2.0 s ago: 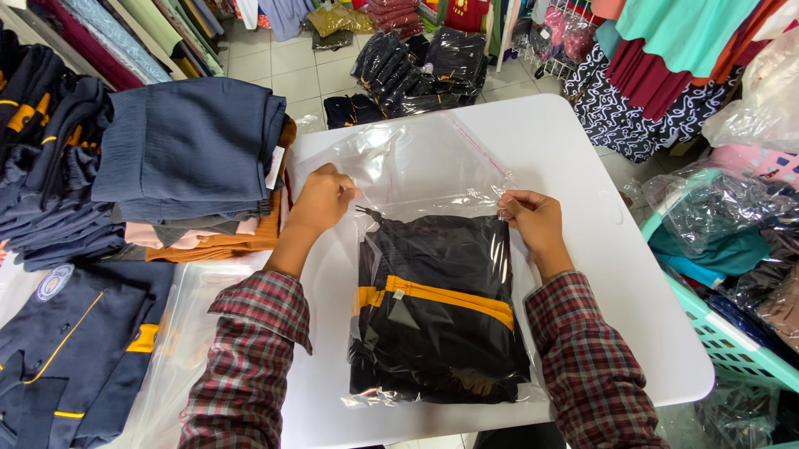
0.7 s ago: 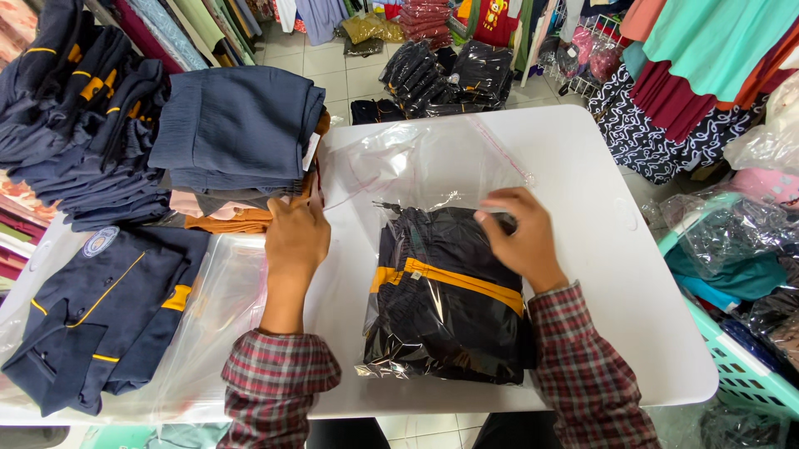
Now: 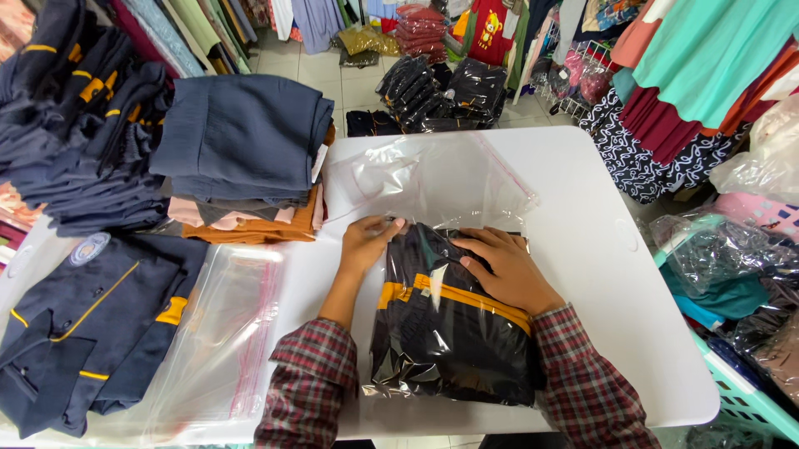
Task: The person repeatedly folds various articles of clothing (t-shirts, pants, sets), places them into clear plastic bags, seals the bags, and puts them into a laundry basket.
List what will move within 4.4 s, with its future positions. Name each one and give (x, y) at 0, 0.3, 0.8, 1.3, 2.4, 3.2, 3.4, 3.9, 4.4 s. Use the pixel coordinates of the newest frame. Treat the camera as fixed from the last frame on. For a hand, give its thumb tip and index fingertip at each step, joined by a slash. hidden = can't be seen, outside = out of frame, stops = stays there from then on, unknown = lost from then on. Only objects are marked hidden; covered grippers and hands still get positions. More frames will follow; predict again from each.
thin adhesive backing strip: (350, 212) (345, 218) (338, 218) (333, 220) (341, 217) (339, 217) (338, 217) (333, 220) hidden
left hand: (402, 219)/(384, 220) (390, 223)/(391, 214) (397, 213)/(382, 211) (379, 205)/(376, 205) (387, 229)/(371, 215) (384, 203)/(388, 202) (384, 203)/(386, 200) (379, 204)/(380, 204) (375, 204)/(380, 207)
right hand: (463, 257)/(448, 241) (466, 258)/(452, 241) (515, 202)/(523, 185) (409, 216)/(405, 219) (413, 205)/(414, 211) (402, 228)/(421, 236) (403, 220)/(422, 235) (514, 216)/(519, 220) (524, 205)/(523, 212)

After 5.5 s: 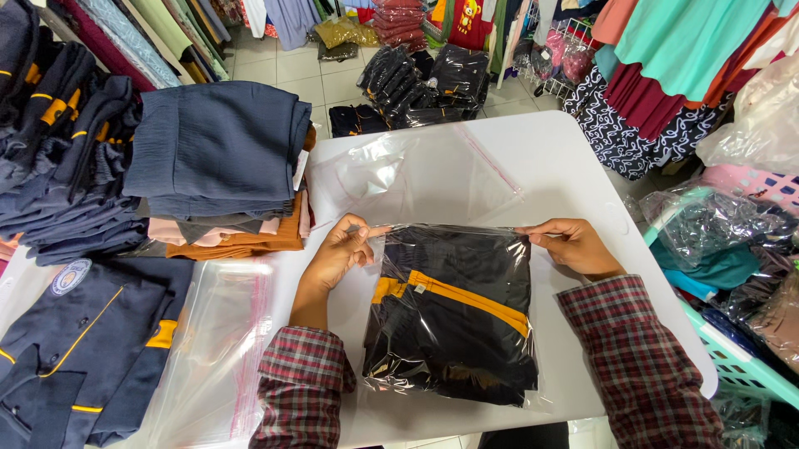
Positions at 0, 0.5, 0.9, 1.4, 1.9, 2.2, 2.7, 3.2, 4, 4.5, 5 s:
navy and yellow uniform in clear plastic bag: (453, 312) (451, 317) (451, 316) (449, 316) (452, 310) (454, 308) (464, 299) (481, 288) (497, 311) (482, 294) (485, 301)
left hand: (366, 227)/(365, 228) (366, 232)/(365, 234) (374, 240)/(372, 242) (404, 233)/(376, 237) (330, 224)/(314, 223) (322, 260)/(303, 241) (322, 231)/(339, 228) (348, 245)/(347, 222) (452, 306)/(461, 277) (468, 307)/(450, 282) (495, 261)/(454, 220)
right hand: (530, 237)/(526, 232) (534, 235)/(521, 240) (516, 251)/(520, 239) (515, 255)/(528, 231) (537, 239)/(538, 229) (537, 244)/(544, 236) (549, 239)/(568, 233) (582, 239)/(600, 237) (664, 268)/(634, 269) (534, 246)/(531, 217) (507, 265)/(514, 233)

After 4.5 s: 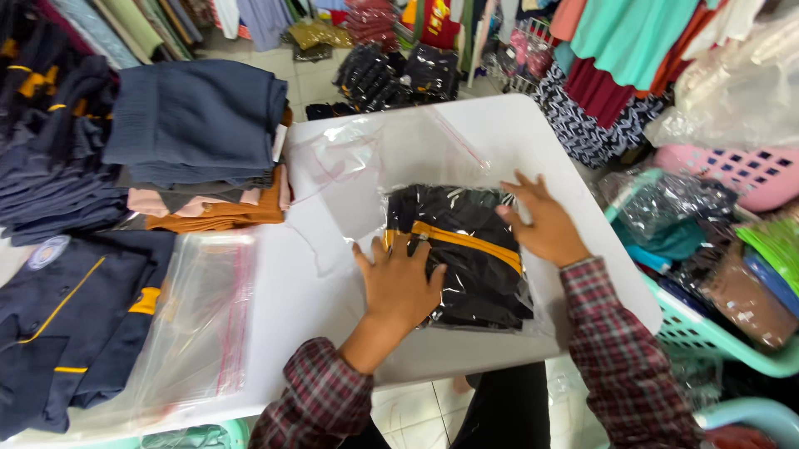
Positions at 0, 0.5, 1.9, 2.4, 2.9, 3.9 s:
navy and yellow uniform in clear plastic bag: (457, 257) (459, 264) (434, 219) (389, 270) (388, 265) (356, 244)
left hand: (444, 268)/(428, 248) (466, 222)/(429, 191) (398, 246)/(368, 216) (315, 297)/(333, 276) (381, 231)/(368, 210) (296, 280)/(263, 265)
right hand: (502, 212)/(498, 185) (479, 231)/(485, 204) (463, 232)/(491, 197) (453, 266)/(455, 263) (384, 236)/(383, 207) (399, 218)/(416, 215)

